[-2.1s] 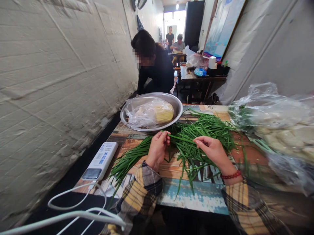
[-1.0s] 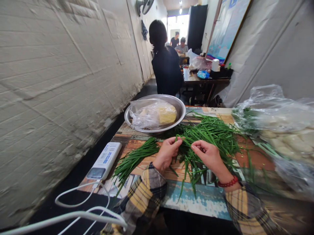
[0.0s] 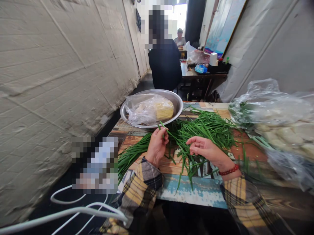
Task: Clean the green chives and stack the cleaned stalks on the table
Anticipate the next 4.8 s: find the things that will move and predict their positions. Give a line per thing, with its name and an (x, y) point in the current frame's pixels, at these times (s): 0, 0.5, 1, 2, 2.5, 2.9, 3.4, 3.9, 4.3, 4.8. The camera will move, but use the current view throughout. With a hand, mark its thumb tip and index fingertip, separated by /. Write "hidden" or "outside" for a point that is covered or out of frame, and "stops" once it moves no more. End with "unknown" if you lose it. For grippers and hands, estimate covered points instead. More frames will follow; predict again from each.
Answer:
small bunch of green chives: (168, 134) (164, 140) (169, 140) (174, 145) (172, 146) (174, 150) (171, 147) stops
left hand: (167, 129)/(166, 130) (165, 128)/(165, 129) (170, 129)/(170, 132) (179, 134)/(179, 136) (179, 134)/(182, 136) (184, 137)/(184, 140) (178, 133)/(175, 136) (178, 133)/(174, 136) (174, 134)/(173, 135) (175, 131)/(174, 133)
right hand: (189, 147)/(187, 145) (183, 154)/(179, 151) (190, 144)/(188, 138) (206, 134)/(204, 137) (202, 135)/(200, 139) (189, 144)/(189, 150) (203, 144)/(202, 148) (207, 136)/(204, 137) (202, 143)/(197, 143) (208, 135)/(204, 135)

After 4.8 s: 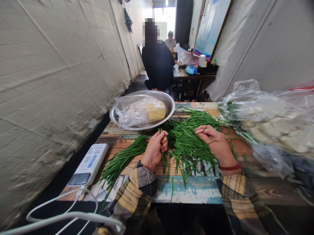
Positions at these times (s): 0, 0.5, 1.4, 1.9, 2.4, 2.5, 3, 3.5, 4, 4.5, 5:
left hand: (167, 133)/(167, 135) (166, 131)/(167, 134) (173, 136)/(174, 136) (174, 136)/(174, 138) (172, 135)/(172, 136) (171, 134)/(172, 136) (172, 136)/(170, 136) (171, 133)/(172, 136) (165, 130)/(165, 127) (164, 130)/(167, 134) (166, 132)/(169, 135)
right hand: (199, 135)/(196, 135) (194, 143)/(191, 143) (187, 140)/(183, 143) (182, 144)/(176, 147) (183, 143)/(183, 146) (183, 143)/(183, 146) (184, 142)/(184, 145) (184, 146)/(181, 148) (205, 132)/(202, 135) (199, 135)/(197, 136) (199, 134)/(197, 135)

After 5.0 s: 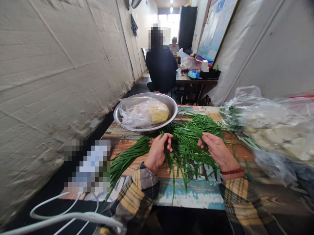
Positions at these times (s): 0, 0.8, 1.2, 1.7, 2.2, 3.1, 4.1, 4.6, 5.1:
left hand: (170, 134)/(172, 137) (174, 137)/(174, 138) (172, 135)/(173, 138) (170, 134)/(171, 136) (166, 132)/(168, 132) (165, 132)/(164, 135) (176, 138)/(179, 138) (176, 138)/(178, 139) (169, 134)/(171, 136)
right hand: (202, 137)/(199, 138) (196, 142)/(192, 140) (193, 144)/(189, 143) (195, 142)/(190, 142) (200, 137)/(196, 135) (206, 133)/(204, 137) (183, 146)/(183, 148) (187, 142)/(186, 144) (192, 140)/(192, 138)

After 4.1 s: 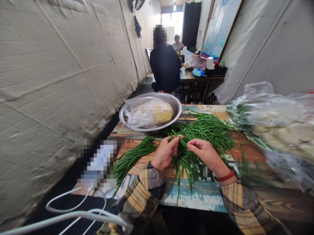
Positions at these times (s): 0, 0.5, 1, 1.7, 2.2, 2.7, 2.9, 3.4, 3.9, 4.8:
small bunch of green chives: (174, 153) (174, 154) (170, 150) (171, 148) (166, 144) (165, 144) (165, 145) (171, 153) (171, 155) (168, 146)
left hand: (180, 137)/(183, 138) (180, 137)/(182, 139) (173, 134)/(174, 135) (175, 133)/(176, 135) (166, 131)/(167, 133) (166, 130)/(168, 132) (167, 131)/(169, 133) (178, 136)/(179, 134) (179, 136)/(178, 137) (166, 133)/(166, 134)
right hand: (187, 146)/(187, 147) (191, 142)/(190, 144) (197, 140)/(197, 138) (189, 150)/(187, 148) (210, 136)/(206, 137) (200, 151)/(198, 148) (202, 142)/(201, 142) (200, 142)/(198, 141) (194, 148)/(192, 148) (201, 142)/(193, 134)

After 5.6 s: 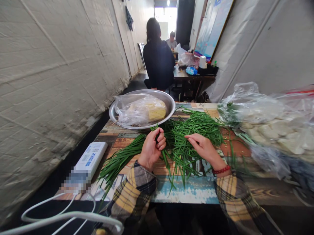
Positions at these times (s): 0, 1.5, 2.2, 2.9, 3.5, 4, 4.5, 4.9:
small bunch of green chives: (161, 145) (164, 147) (163, 147) (164, 149) (166, 152) (163, 149) (163, 148) (164, 147)
left hand: (161, 129)/(162, 132) (166, 131)/(167, 134) (166, 131)/(167, 134) (170, 132)/(171, 133) (176, 138)/(179, 136) (168, 132)/(170, 133) (164, 130)/(166, 131) (165, 131)/(166, 133)
right hand: (191, 139)/(185, 137) (192, 138)/(193, 135) (193, 141)/(192, 135) (190, 140)/(192, 149) (185, 147)/(190, 158) (187, 147)/(186, 151) (198, 134)/(194, 137) (198, 134)/(192, 134)

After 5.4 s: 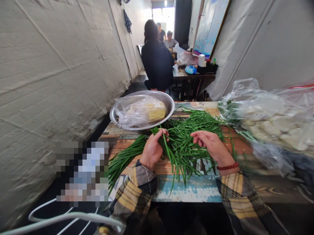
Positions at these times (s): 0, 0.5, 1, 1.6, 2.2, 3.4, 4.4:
small bunch of green chives: (165, 145) (161, 144) (164, 148) (167, 152) (165, 148) (166, 147) (169, 154)
left hand: (164, 130)/(165, 132) (162, 129)/(163, 131) (167, 130)/(168, 134) (175, 137)/(175, 138) (168, 131)/(170, 136) (167, 130)/(168, 136) (176, 138)/(180, 140)
right hand: (198, 134)/(191, 137) (198, 134)/(193, 132) (194, 136)/(192, 139) (183, 147)/(180, 149) (185, 150)/(181, 153) (198, 135)/(198, 136) (187, 144)/(184, 144)

